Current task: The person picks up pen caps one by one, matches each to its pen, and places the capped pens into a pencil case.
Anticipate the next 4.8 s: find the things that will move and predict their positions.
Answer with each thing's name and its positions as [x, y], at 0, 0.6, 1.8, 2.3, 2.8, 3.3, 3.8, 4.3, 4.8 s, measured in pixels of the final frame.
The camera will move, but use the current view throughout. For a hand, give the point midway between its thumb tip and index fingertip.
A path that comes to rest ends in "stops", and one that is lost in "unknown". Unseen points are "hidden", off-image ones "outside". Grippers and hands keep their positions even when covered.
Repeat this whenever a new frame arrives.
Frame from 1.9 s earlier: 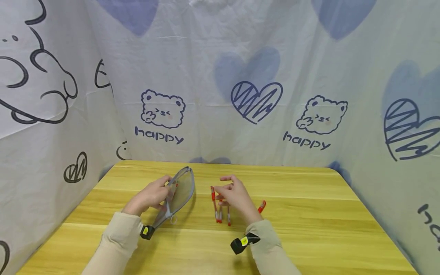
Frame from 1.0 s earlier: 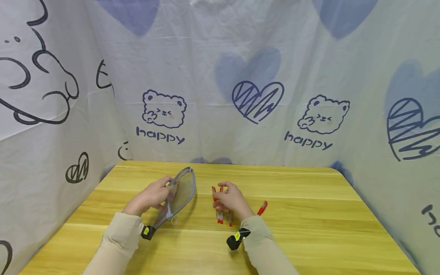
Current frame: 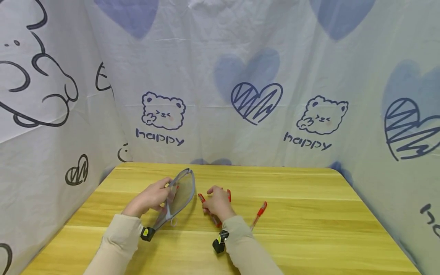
red capped pen: [208, 209] [205, 211] [206, 204] [202, 193] [193, 191] [190, 191] [176, 202] stops
right hand: [205, 197] [202, 196] [204, 190] [202, 180] [198, 176] [196, 177] [193, 180] [196, 177] [204, 179]

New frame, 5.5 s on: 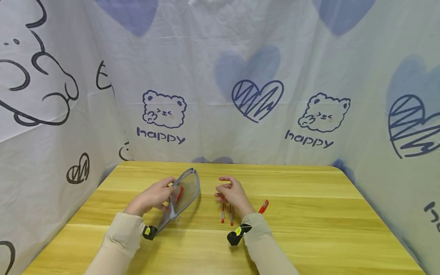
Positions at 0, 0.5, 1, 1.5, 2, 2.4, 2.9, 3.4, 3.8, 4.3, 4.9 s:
red capped pen: [223, 207] [223, 205] [219, 207] [216, 212] [215, 209] [215, 208] [214, 207] [212, 200] [208, 196] [202, 190] [195, 191]
right hand: [216, 181] [219, 186] [216, 188] [215, 190] [213, 189] [214, 188] [213, 187] [213, 183] [210, 178] [208, 172] [202, 171]

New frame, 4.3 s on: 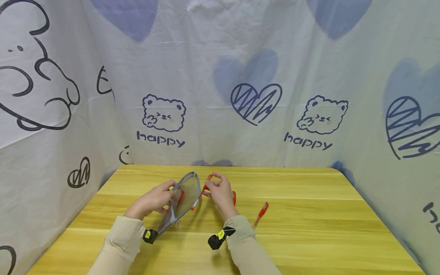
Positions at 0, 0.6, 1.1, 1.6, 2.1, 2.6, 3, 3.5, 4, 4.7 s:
red capped pen: [201, 192] [195, 193] [178, 207] stops
red capped pen: [234, 199] [234, 199] [234, 199] [234, 199] [234, 199] [234, 199] [233, 211] [232, 210] [235, 212] [237, 209]
right hand: [208, 174] [202, 173] [197, 178] [206, 179] [217, 182] [226, 185] [229, 189] [230, 194] [230, 196] [232, 192]

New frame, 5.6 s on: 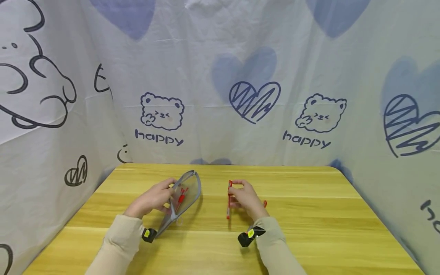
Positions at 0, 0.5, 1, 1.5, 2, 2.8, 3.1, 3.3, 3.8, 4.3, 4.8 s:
gray mesh pencil case: [181, 201] [184, 202] [189, 203] stops
red capped pen: [178, 206] [181, 206] [186, 207] [190, 208] [190, 209] [190, 209] [190, 209] [190, 209] hidden hidden hidden
red capped pen: [229, 199] [223, 195] [218, 192] [212, 195] [202, 198] [203, 207] [205, 205] [203, 204] [189, 208] stops
left hand: [178, 188] [182, 189] [187, 189] [191, 191] [192, 191] [190, 191] [190, 192] [189, 191] [186, 189] stops
right hand: [227, 184] [224, 180] [222, 177] [217, 179] [209, 183] [214, 185] [219, 187] [216, 186] [216, 177] [245, 180] [259, 188]

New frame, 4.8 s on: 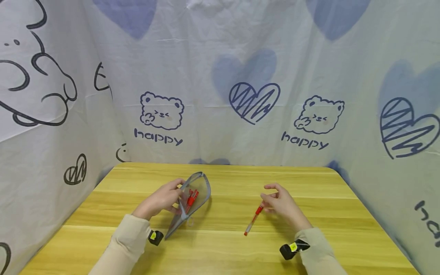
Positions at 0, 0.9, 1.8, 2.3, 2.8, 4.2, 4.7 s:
red capped pen: [254, 218] [255, 218] [255, 215] [247, 206] [239, 201] [216, 189] [208, 188]
right hand: [258, 188] [257, 200] [249, 198] [243, 190] [237, 185] [220, 176] [215, 175]

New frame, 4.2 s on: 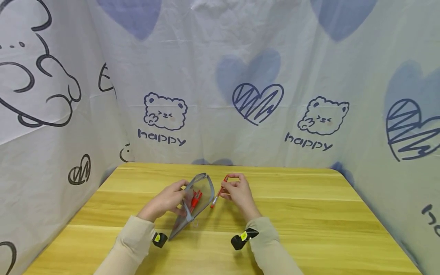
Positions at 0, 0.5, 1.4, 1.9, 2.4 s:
red capped pen: [219, 192] [213, 192] [202, 198] [196, 206] [197, 207]
right hand: [223, 177] [218, 176] [206, 184] [206, 184] [215, 183]

